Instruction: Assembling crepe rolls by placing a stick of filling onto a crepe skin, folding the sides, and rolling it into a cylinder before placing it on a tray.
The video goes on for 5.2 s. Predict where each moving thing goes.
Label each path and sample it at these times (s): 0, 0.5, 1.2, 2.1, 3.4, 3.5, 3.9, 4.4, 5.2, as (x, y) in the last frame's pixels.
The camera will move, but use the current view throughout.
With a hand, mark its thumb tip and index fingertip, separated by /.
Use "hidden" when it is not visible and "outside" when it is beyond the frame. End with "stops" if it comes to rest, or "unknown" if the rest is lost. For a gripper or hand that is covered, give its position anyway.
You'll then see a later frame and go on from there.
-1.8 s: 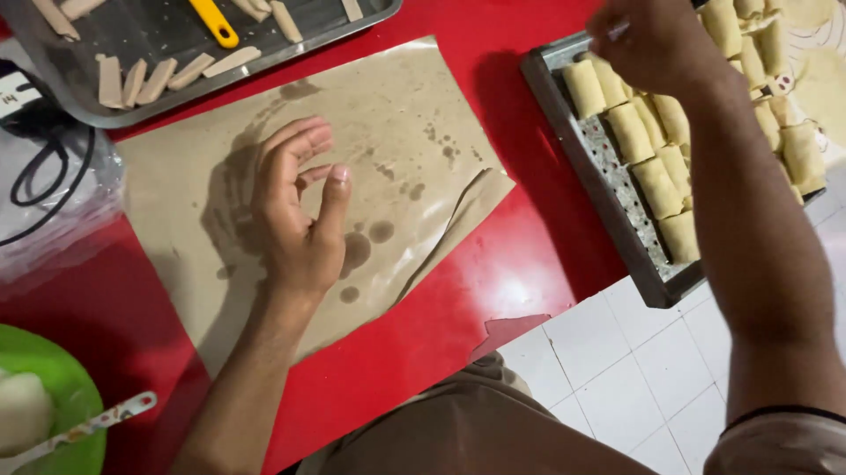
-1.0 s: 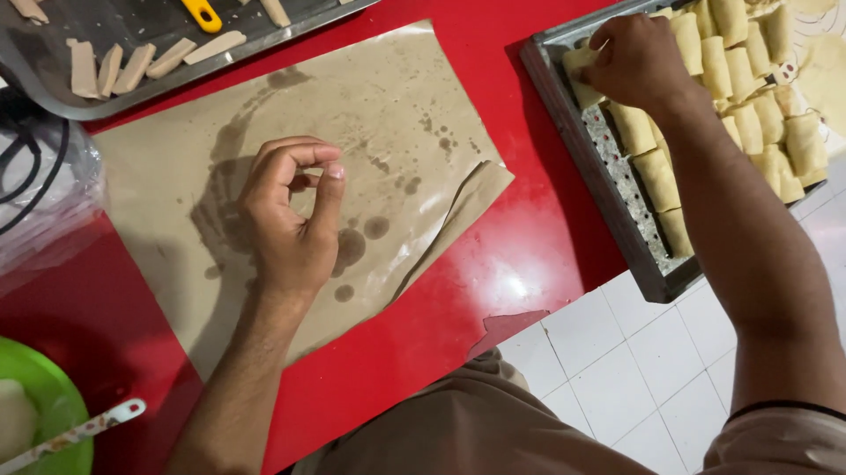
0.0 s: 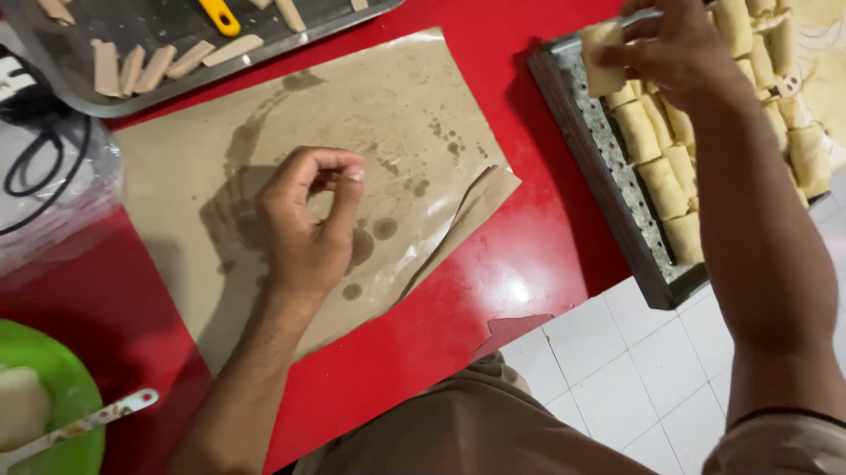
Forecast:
pale yellow crepe roll: (604, 58) (342, 240) (326, 230) stops
left hand: (353, 166)/(361, 165) (287, 232)/(277, 205) (311, 253)/(296, 253) (301, 251)/(296, 248) (315, 259)/(297, 253) (315, 260)/(293, 251) (305, 248)/(282, 238) (305, 248)/(283, 234) (291, 272)/(274, 250)
right hand: (595, 62)/(621, 17) (357, 251)/(292, 205) (363, 233)/(361, 206) (360, 230)/(367, 194) (362, 240)/(368, 200) (363, 239)/(368, 201) (353, 230)/(371, 198) (355, 227)/(371, 193) (366, 235)/(375, 207)

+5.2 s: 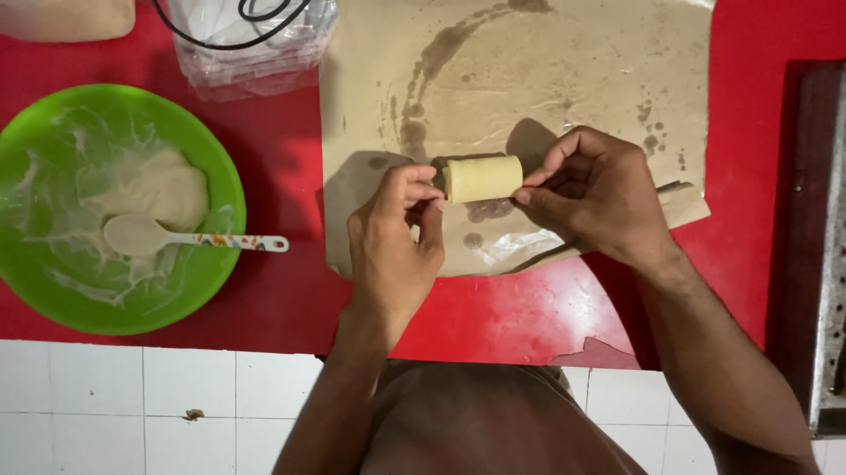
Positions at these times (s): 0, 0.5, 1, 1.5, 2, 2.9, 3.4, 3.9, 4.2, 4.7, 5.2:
pale yellow crepe roll: (484, 178) (478, 178) (467, 183) (470, 189) (470, 190) (478, 185) (482, 183) (471, 191) (445, 186) (451, 233) (444, 238)
left hand: (433, 201)/(431, 173) (393, 201)/(395, 173) (418, 220)/(406, 168) (430, 219)/(424, 171) (424, 209)/(422, 180) (444, 197)/(429, 171) (459, 199)/(440, 172) (471, 208)/(455, 156) (440, 196)/(441, 166) (440, 236)/(467, 212) (458, 239)/(461, 225)
right hand: (516, 199)/(541, 175) (525, 184)/(544, 160) (451, 211)/(450, 164) (440, 222)/(439, 177) (436, 216)/(427, 176) (461, 224)/(440, 157) (480, 203)/(470, 164) (452, 219)/(477, 165) (466, 220)/(460, 145) (469, 244)/(490, 209) (471, 234)/(482, 207)

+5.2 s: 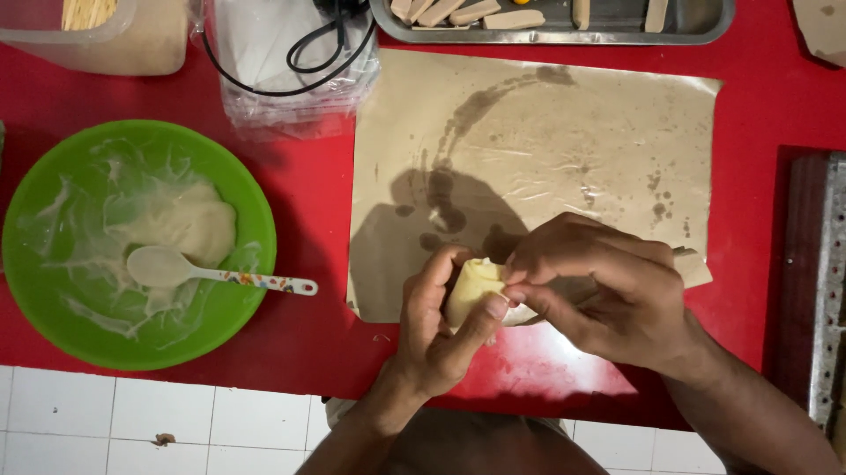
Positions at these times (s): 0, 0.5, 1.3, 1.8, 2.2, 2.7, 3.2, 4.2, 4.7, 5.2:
pale yellow crepe roll: (476, 292) (472, 289) (473, 295) (473, 296) (490, 263) (533, 212) (529, 212) (518, 193) stops
left hand: (498, 300)/(493, 281) (488, 293)/(484, 278) (471, 286)/(485, 266) (470, 287)/(479, 254) (504, 243)/(503, 220) (551, 238)/(559, 152) (552, 229)/(563, 168) (539, 213)/(540, 129) (541, 210)/(539, 124) (540, 209)/(541, 120)
right hand: (510, 296)/(525, 274) (503, 302)/(520, 266) (499, 300)/(518, 273) (497, 299)/(508, 263) (524, 211)/(534, 196) (557, 167)/(587, 127) (564, 153)/(591, 121) (552, 176)/(592, 136) (556, 171)/(595, 137) (560, 170)/(603, 133)

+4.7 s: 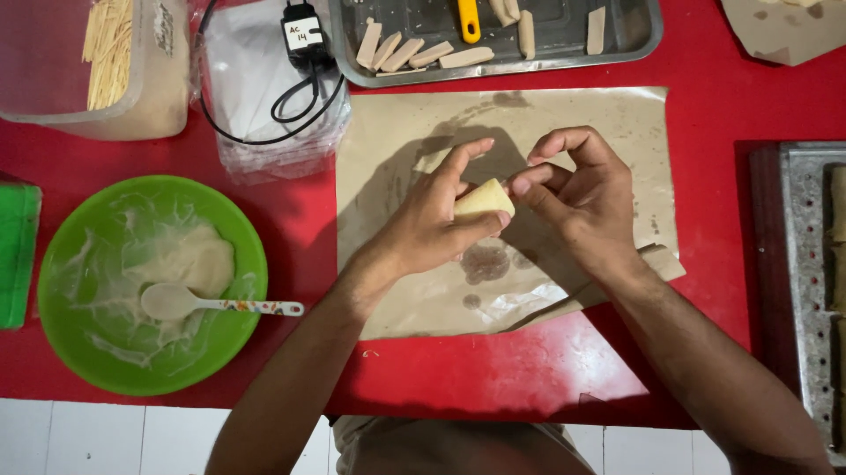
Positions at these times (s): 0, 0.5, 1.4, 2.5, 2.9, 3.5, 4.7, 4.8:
pale yellow crepe roll: (481, 205) (479, 203) (472, 210) (473, 220) (477, 230) (475, 217) outside outside
left hand: (498, 221)/(493, 145) (496, 220)/(492, 142) (500, 216)/(492, 149) (484, 239)/(479, 139) (488, 249)/(485, 144) (499, 245)/(490, 134) outside outside
right hand: (513, 185)/(542, 151) (515, 183)/(548, 147) (510, 194)/(544, 154) (491, 236)/(487, 178) (498, 226)/(488, 190) (500, 213)/(480, 189) outside outside

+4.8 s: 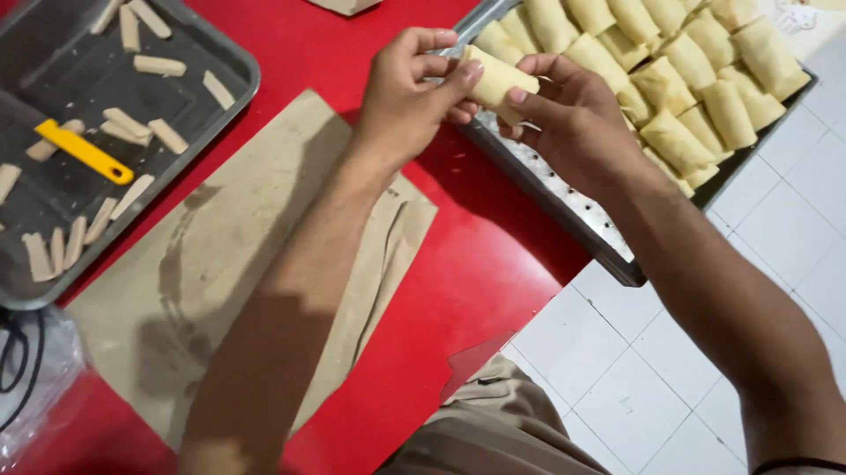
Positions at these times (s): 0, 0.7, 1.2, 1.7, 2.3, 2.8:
pale yellow crepe roll: (497, 83) (524, 59) (503, 70) (492, 90) stops
left hand: (475, 71)/(452, 43) (490, 64)/(482, 26) (488, 67)/(475, 30) (478, 74)/(476, 46) (461, 67)/(473, 23) (459, 73)/(472, 47)
right hand: (507, 96)/(518, 74) (555, 65)/(563, 51) (529, 114)/(556, 49) (549, 112)/(569, 67) (547, 120)/(566, 81) (542, 129)/(553, 95)

